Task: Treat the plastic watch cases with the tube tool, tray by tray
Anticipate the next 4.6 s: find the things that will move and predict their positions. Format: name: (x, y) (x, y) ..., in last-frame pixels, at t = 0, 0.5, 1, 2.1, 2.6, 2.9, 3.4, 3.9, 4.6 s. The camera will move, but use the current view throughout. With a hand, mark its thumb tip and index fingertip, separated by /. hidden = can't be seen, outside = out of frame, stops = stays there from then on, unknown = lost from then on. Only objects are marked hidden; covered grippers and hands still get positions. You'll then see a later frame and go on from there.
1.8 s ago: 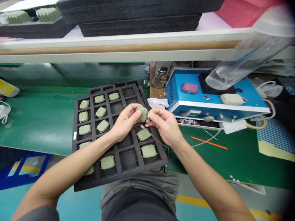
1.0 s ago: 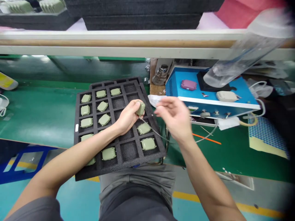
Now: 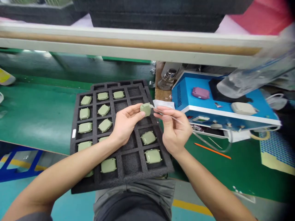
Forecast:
green plastic watch case: (146, 110) (149, 110) (148, 111) (150, 108) (151, 108) (151, 108) (150, 109) (150, 108) (147, 116)
clear flexible tube tool: (187, 127) (187, 122) (187, 122) (189, 122) (189, 122) (189, 122) (190, 123) (189, 122) (197, 128)
left hand: (149, 113)/(145, 105) (151, 116)/(148, 108) (151, 116)/(148, 108) (153, 112)/(148, 105) (154, 112)/(148, 105) (154, 113)/(148, 105) (153, 114)/(148, 106) (154, 113)/(148, 106) (145, 116)/(152, 111)
right hand: (164, 114)/(161, 112) (169, 115)/(164, 111) (169, 114)/(164, 111) (168, 112)/(162, 108) (168, 111)/(162, 108) (168, 112)/(162, 108) (167, 112)/(162, 110) (167, 111)/(161, 109) (175, 114)/(167, 111)

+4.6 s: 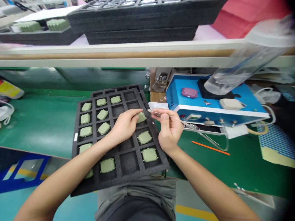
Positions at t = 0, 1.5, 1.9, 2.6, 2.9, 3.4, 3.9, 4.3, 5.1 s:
green plastic watch case: (116, 99) (143, 112) stops
clear flexible tube tool: (185, 125) (179, 124) (178, 124) (178, 124) (178, 124) (180, 123) (180, 124) stops
left hand: (140, 118)/(146, 113) (149, 117)/(145, 109) stops
right hand: (164, 113)/(157, 112) (159, 117)/(153, 112) (160, 117)/(154, 113) (160, 117)/(153, 113) (159, 118)/(153, 113) (158, 116)/(152, 112) (157, 117)/(151, 113) (156, 117)/(151, 114) (156, 118)/(149, 115)

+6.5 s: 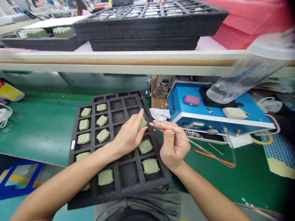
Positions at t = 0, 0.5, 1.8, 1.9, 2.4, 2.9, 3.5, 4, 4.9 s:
green plastic watch case: (142, 123) (147, 127) (149, 125) (150, 125) (150, 125) (150, 125) (135, 119) (131, 115) (132, 115)
clear flexible tube tool: (190, 141) (186, 136) (185, 131) (187, 132) (185, 131) (186, 131) (186, 134) stops
left hand: (146, 127)/(147, 108) (149, 131)/(149, 109) (147, 129)/(153, 110) (148, 129)/(153, 109) (147, 128)/(154, 110) (148, 129)/(154, 110) (143, 125)/(140, 113) (129, 111)/(140, 108) (130, 108)/(137, 108)
right hand: (167, 131)/(160, 126) (162, 127)/(155, 126) (161, 124)/(154, 125) (161, 123)/(154, 124) (159, 123)/(153, 124) (159, 123)/(152, 123) (164, 121)/(156, 121) (163, 123)/(154, 124) (161, 123)/(152, 124)

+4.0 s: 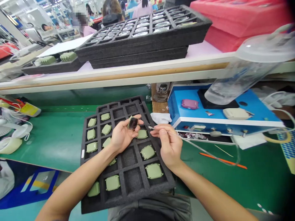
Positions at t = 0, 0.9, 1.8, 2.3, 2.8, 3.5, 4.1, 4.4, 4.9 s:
green plastic watch case: (112, 182) (112, 182) (112, 182) (112, 182) (112, 182) (112, 182) (116, 185) (114, 183) (149, 133)
clear flexible tube tool: (183, 139) (183, 140) hidden hidden outside (193, 150) (182, 147) (186, 152) (187, 151)

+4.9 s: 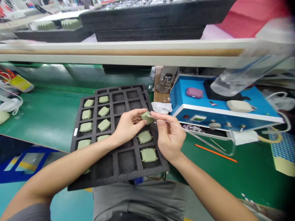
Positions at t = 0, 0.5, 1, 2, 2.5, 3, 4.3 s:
green plastic watch case: (147, 117) (147, 117) (147, 118) (147, 115) (147, 115) (147, 115) (134, 114)
clear flexible tube tool: (187, 130) (183, 126) (183, 126) (186, 125) (186, 125) (186, 127) (184, 133)
left hand: (149, 123)/(149, 111) (151, 123)/(149, 113) (151, 123)/(150, 113) (153, 120)/(149, 110) (152, 120)/(148, 109) (152, 122)/(149, 110) (134, 111)/(140, 105)

